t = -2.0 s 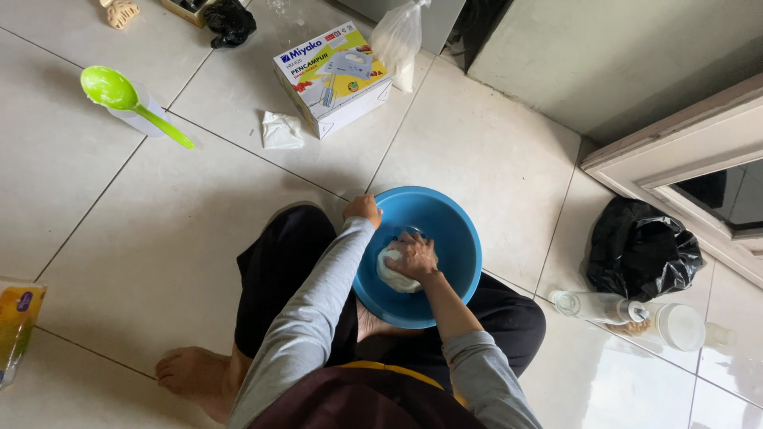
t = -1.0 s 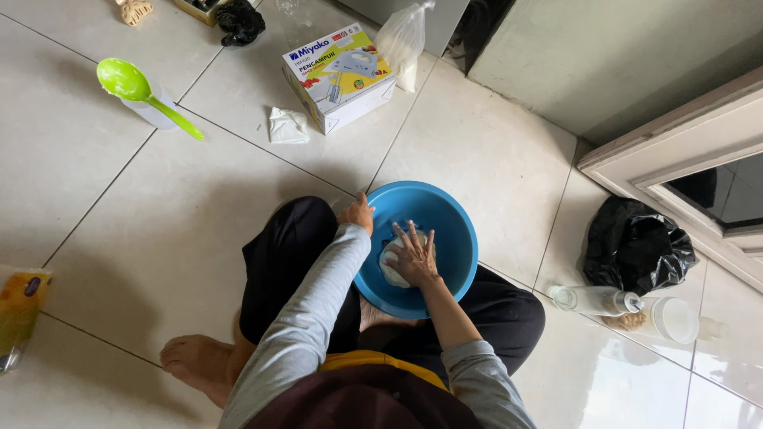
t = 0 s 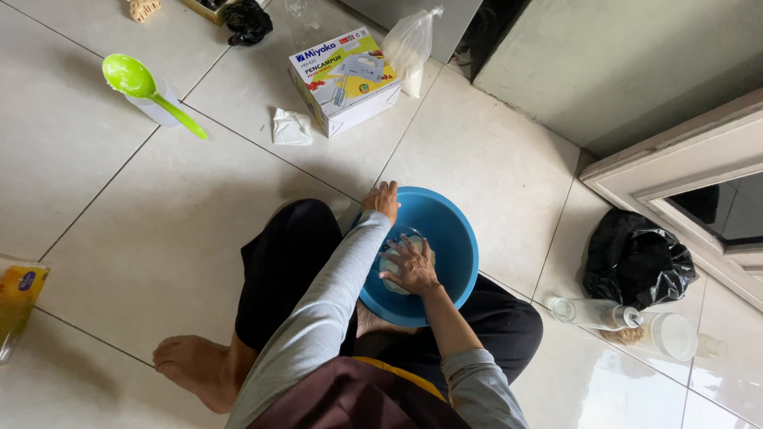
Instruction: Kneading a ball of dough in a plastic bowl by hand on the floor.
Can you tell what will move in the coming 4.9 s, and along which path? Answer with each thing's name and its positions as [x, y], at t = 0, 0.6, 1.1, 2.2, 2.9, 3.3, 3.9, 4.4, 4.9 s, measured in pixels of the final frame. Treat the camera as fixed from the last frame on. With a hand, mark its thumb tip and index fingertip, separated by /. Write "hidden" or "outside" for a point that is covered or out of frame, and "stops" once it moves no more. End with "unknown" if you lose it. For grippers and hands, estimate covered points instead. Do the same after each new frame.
left hand: [395, 201]/[389, 189] [390, 198]/[381, 193] [377, 197]/[375, 190] [373, 192]/[374, 192] stops
right hand: [378, 276]/[381, 256] [403, 227]/[414, 225] [395, 247]/[409, 243] [442, 275]/[446, 280] [431, 251]/[422, 243] [420, 271]/[412, 265] [421, 265]/[420, 259] [411, 264]/[409, 267] [403, 245]/[401, 252]

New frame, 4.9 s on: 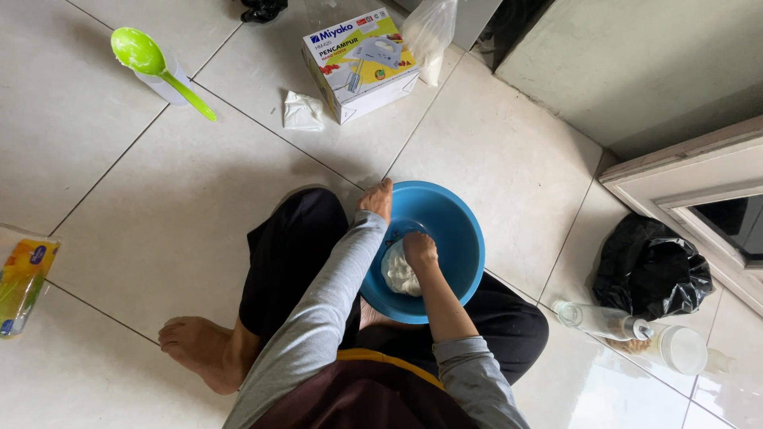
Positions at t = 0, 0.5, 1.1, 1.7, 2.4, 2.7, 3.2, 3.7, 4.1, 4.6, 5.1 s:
ball of white dough: [405, 267] [408, 264] [412, 264] [409, 266] [407, 267] [409, 254] [413, 262] [434, 278] [447, 243] [413, 250] [404, 249]
left hand: [382, 189]/[385, 183] [382, 189]/[385, 185] [384, 188]/[387, 182] [386, 190]/[389, 180] [387, 190]/[392, 180] [387, 189]/[391, 181] [386, 191]/[390, 181] [386, 193]/[390, 184] [384, 192]/[388, 186] [397, 200]/[390, 193] [392, 199]/[389, 190]
right hand: [415, 243]/[412, 249] [414, 242]/[415, 245] [413, 267]/[414, 259] [408, 249]/[412, 242] [395, 283]/[405, 254] [395, 246]/[412, 220] [407, 253]/[418, 238] [451, 280]/[469, 264] [468, 247]/[485, 237] [394, 264]/[399, 254] [378, 264]/[381, 255]

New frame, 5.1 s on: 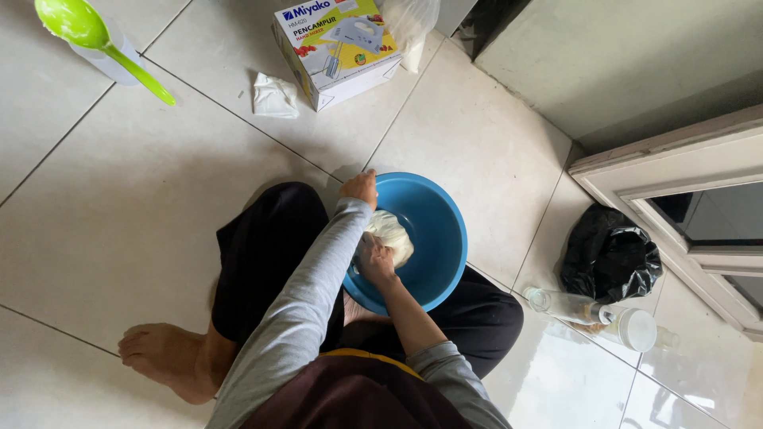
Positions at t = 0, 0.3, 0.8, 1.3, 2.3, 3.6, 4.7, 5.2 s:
ball of white dough: [385, 241] [389, 241] [390, 248] [380, 248] [427, 256] [400, 229] [399, 240] [396, 249]
right hand: [358, 256]/[361, 247] [372, 273]/[365, 258] [427, 228]/[425, 220] [367, 247]/[386, 219] [441, 269]/[462, 272] [390, 212]/[402, 202] [417, 209]/[416, 202] [390, 237]/[399, 231]

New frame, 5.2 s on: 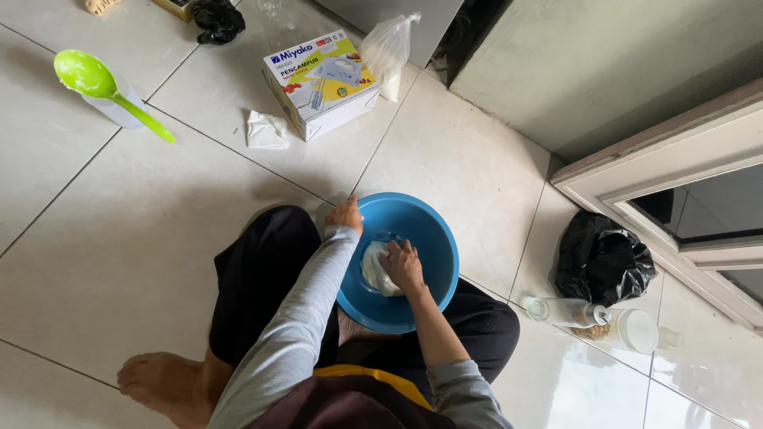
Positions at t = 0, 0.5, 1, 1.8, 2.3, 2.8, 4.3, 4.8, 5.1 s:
ball of white dough: [386, 267] [387, 279] [382, 272] [386, 263] [390, 280] [388, 280] [384, 260] [380, 255] [379, 251]
right hand: [379, 256]/[388, 250] [376, 301]/[385, 294] [356, 268]/[372, 270] [373, 237]/[371, 230] [379, 278]/[396, 290] [376, 283]/[405, 246] [404, 246]/[394, 247] [360, 265]/[368, 256] [355, 255]/[363, 247]

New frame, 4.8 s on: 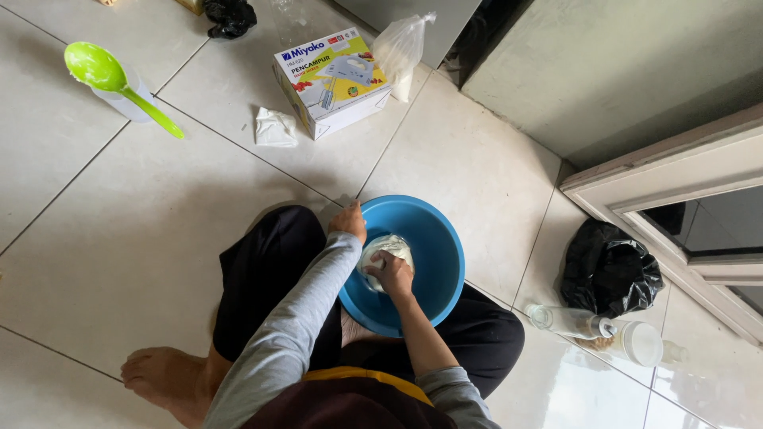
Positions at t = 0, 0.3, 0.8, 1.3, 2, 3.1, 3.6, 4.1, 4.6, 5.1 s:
ball of white dough: [386, 261] [385, 256] [386, 263] [384, 261] [383, 271] [391, 288] [381, 291] [379, 292] [387, 296] [402, 291]
left hand: [362, 218]/[354, 204] [360, 217]/[353, 203] [364, 218]/[355, 201] [364, 217]/[355, 201] [360, 218]/[351, 203] [351, 234]/[351, 215] [342, 233]/[343, 227] [348, 240]/[343, 228] stops
right hand: [366, 270]/[375, 261] [361, 259]/[369, 252] [375, 287]/[370, 264] [404, 259]/[403, 252] [360, 261]/[376, 248] [394, 300]/[396, 281] [381, 311]/[393, 276] [385, 313]/[394, 277] [394, 309]/[393, 287] [428, 284]/[416, 276]

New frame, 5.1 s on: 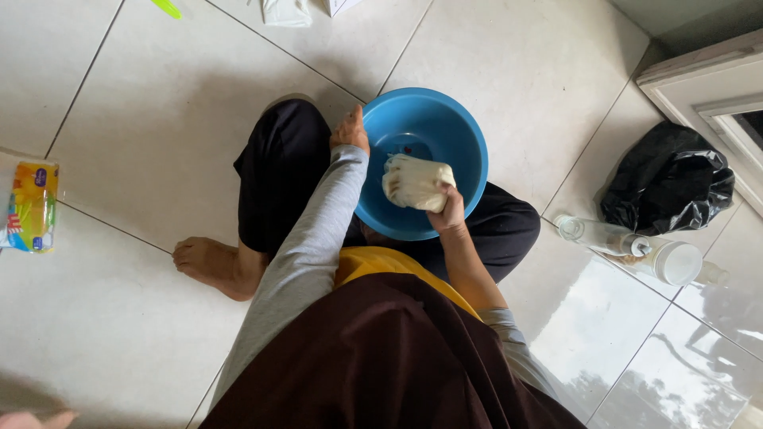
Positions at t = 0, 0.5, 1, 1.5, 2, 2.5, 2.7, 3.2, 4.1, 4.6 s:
ball of white dough: [417, 182] [407, 171] [399, 176] [396, 166] [399, 169] [403, 173] [399, 175] stops
blue plastic bowl: [418, 164] [415, 163] [416, 161] [414, 156] [413, 163] [409, 161] [406, 162] stops
left hand: [358, 124]/[356, 108] [363, 127]/[356, 110] [368, 121]/[355, 111] [365, 121]/[351, 111] [362, 128]/[349, 116] [357, 130]/[345, 121] [350, 134]/[337, 125] [346, 155]/[330, 138] [352, 128]/[341, 111] [346, 130]/[339, 122]
right hand: [446, 177]/[435, 167] [411, 148]/[414, 145] [366, 184]/[367, 168] [365, 155]/[372, 144] [368, 148]/[377, 144] [367, 170]/[373, 143] [380, 167]/[368, 153] [381, 178]/[369, 167] [414, 178]/[428, 152] [413, 168]/[430, 159]

